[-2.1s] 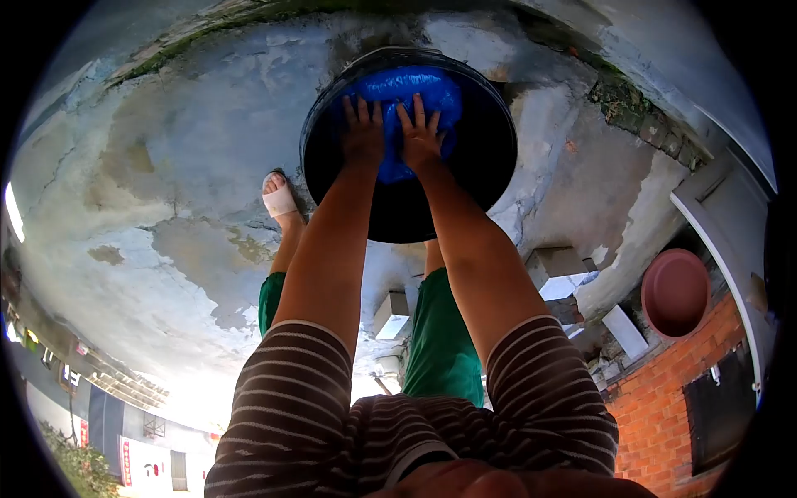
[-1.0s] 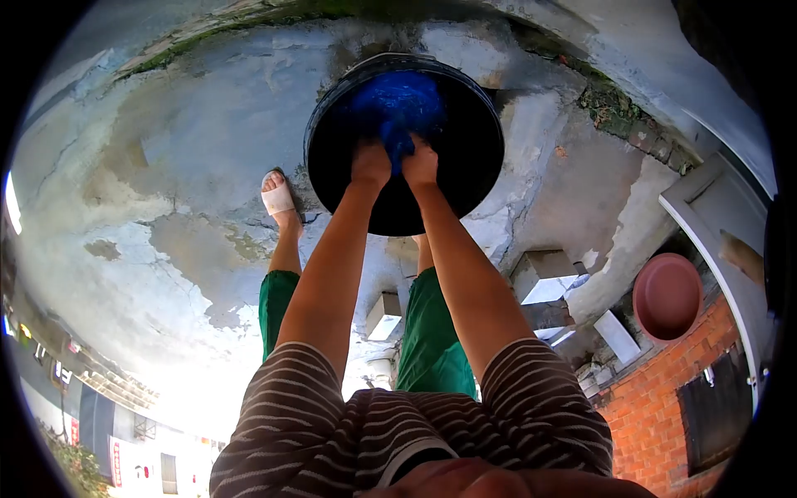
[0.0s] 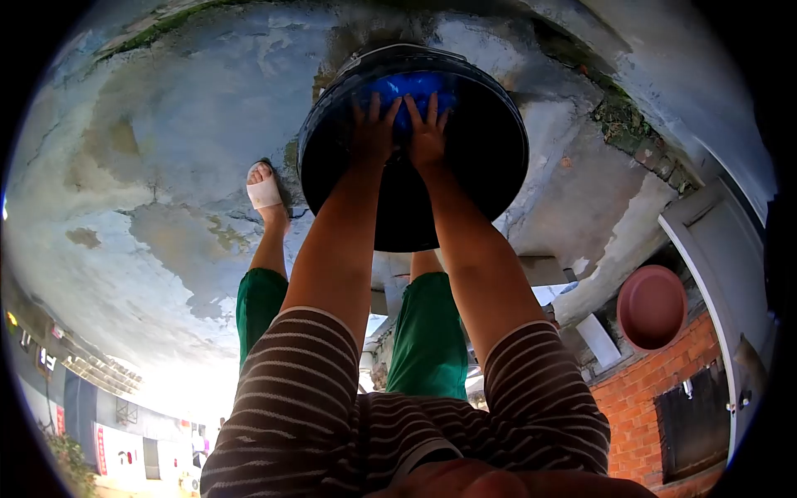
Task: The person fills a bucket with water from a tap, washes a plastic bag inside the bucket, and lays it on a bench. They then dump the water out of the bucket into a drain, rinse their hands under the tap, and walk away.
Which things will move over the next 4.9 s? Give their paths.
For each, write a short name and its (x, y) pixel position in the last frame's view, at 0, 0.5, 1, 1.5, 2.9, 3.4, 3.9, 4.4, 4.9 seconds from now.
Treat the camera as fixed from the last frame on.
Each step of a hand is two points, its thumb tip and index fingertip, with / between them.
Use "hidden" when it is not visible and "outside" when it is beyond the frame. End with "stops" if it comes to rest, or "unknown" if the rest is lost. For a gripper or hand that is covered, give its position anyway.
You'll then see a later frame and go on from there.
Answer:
blue plastic bag: (401, 95) (409, 106) (406, 172) (384, 168) (406, 123) (383, 146) (399, 116) (398, 132) (403, 123)
left hand: (396, 143)/(397, 102) (400, 121)/(387, 114) (395, 147)/(404, 143) (363, 165)/(385, 158) (374, 82)/(377, 92) (381, 137)/(384, 123) (381, 121)/(372, 97) (359, 103)/(354, 106) (377, 140)/(376, 116)
right hand: (404, 138)/(407, 98) (399, 131)/(404, 113) (387, 241)/(389, 223) (345, 250)/(361, 228) (401, 160)/(386, 140) (407, 115)/(408, 123) (408, 113)/(415, 92) (393, 134)/(407, 108) (430, 179)/(425, 147)

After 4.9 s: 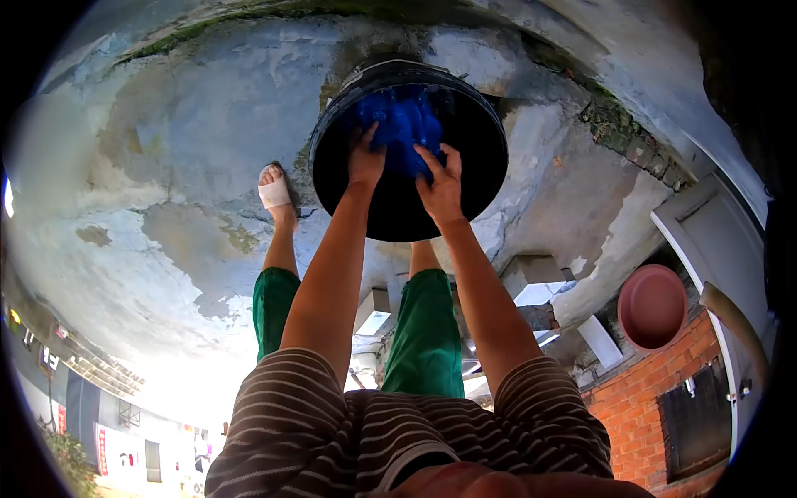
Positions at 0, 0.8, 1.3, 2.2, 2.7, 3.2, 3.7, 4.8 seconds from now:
blue plastic bag: (401, 127) (392, 146) (389, 144) (401, 127) (403, 129) (417, 304) (473, 484) outside
left hand: (379, 142)/(377, 121) (367, 117)/(350, 116) (373, 134)/(376, 138) (386, 115)/(386, 99) (382, 146)/(381, 137) (346, 318)/(340, 316) (347, 484)/outside unknown
right hand: (425, 175)/(419, 147) (395, 148)/(406, 143) (399, 130)/(407, 136) (394, 131)/(409, 110) (402, 149)/(418, 130) (465, 343)/(505, 298) (568, 455)/(571, 470) outside

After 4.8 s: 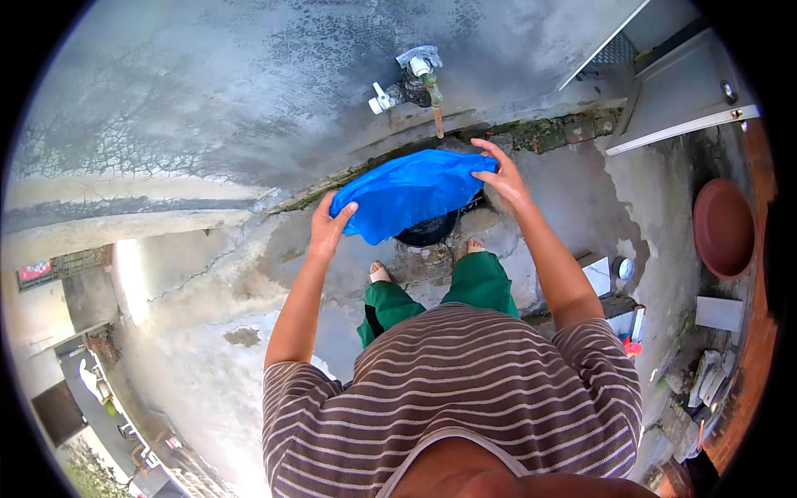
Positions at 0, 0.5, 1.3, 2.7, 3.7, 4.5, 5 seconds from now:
blue plastic bag: (411, 189) (410, 192) (421, 202) (407, 206) (429, 208) (402, 206) (400, 195)
left hand: (354, 204)/(352, 203) (405, 209)/(408, 202) (426, 219)/(415, 212) (393, 226)/(394, 221) (428, 226)/(423, 218) (399, 223)/(400, 215) (411, 209)/(405, 193)
right hand: (473, 177)/(473, 143) (418, 212)/(423, 180) (426, 220)/(421, 207) (444, 190)/(446, 181) (431, 219)/(429, 208) (422, 204)/(424, 200) (421, 201)/(424, 188)

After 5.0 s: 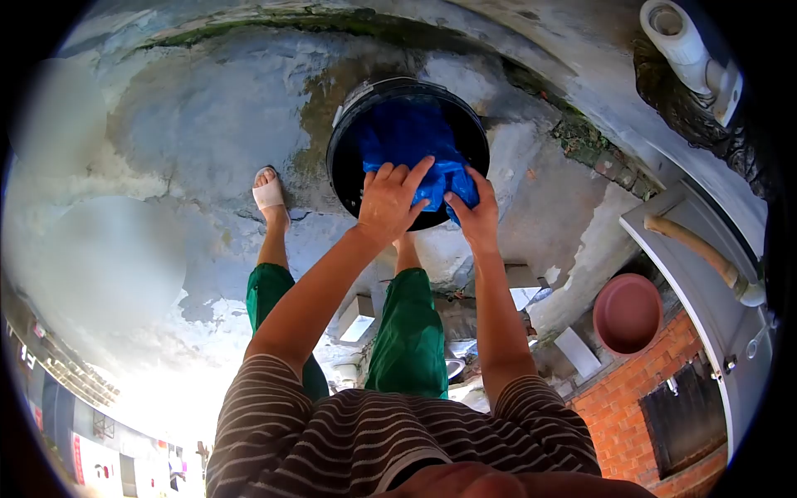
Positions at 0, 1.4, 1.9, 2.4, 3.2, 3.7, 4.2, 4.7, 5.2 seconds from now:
blue plastic bag: (413, 149) (414, 219) (559, 466) outside hidden hidden hidden hidden hidden
left hand: (423, 204)/(434, 166) (362, 224)/(378, 193) outside unknown
right hand: (450, 197)/(469, 169) (458, 228)/(459, 215) (621, 413)/(636, 402) (675, 493)/(687, 458) unknown

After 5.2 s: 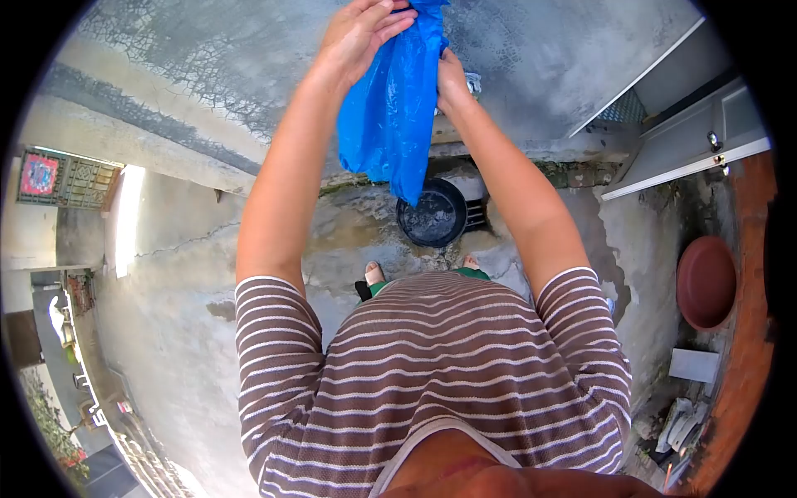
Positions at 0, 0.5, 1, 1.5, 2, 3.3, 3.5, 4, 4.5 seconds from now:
blue plastic bag: (391, 105) (411, 108) (485, 168) (495, 347) (439, 428) outside outside outside outside
left hand: (381, 2)/outside (387, 41)/(379, 29) (397, 61)/(403, 51) (385, 369)/(446, 321) (433, 417)/(452, 432) outside outside outside outside
right hand: (421, 51)/(417, 43) (416, 65)/(434, 60) (605, 231)/(605, 223) (560, 468)/(559, 457) outside outside outside outside outside

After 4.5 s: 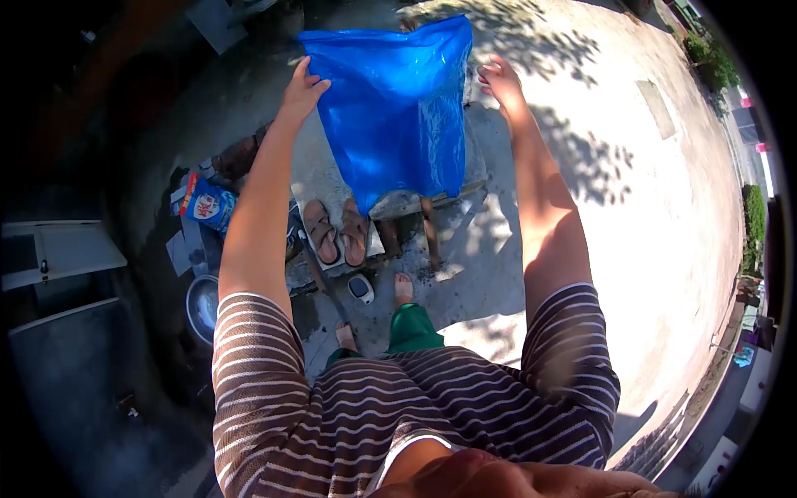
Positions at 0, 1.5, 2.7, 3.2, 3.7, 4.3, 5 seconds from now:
blue plastic bag: (394, 112) (387, 121) (339, 162) (339, 162) hidden hidden hidden
black bucket: (185, 383) (185, 383) (185, 383) (185, 383) (185, 383) (182, 381) (169, 406)
left hand: (325, 84)/(309, 65) (331, 362)/(327, 354) (274, 478)/(272, 475) (233, 467)/(233, 465) (202, 434)/(201, 431) (199, 399)/(198, 392) (186, 408)/(187, 403)
right hand: (480, 70)/(490, 60) (399, 60)/(409, 69) (264, 396)/(266, 396) (201, 406)/(202, 407) (182, 406)/(183, 405) (180, 401)/(182, 401) (164, 411)/(166, 410)

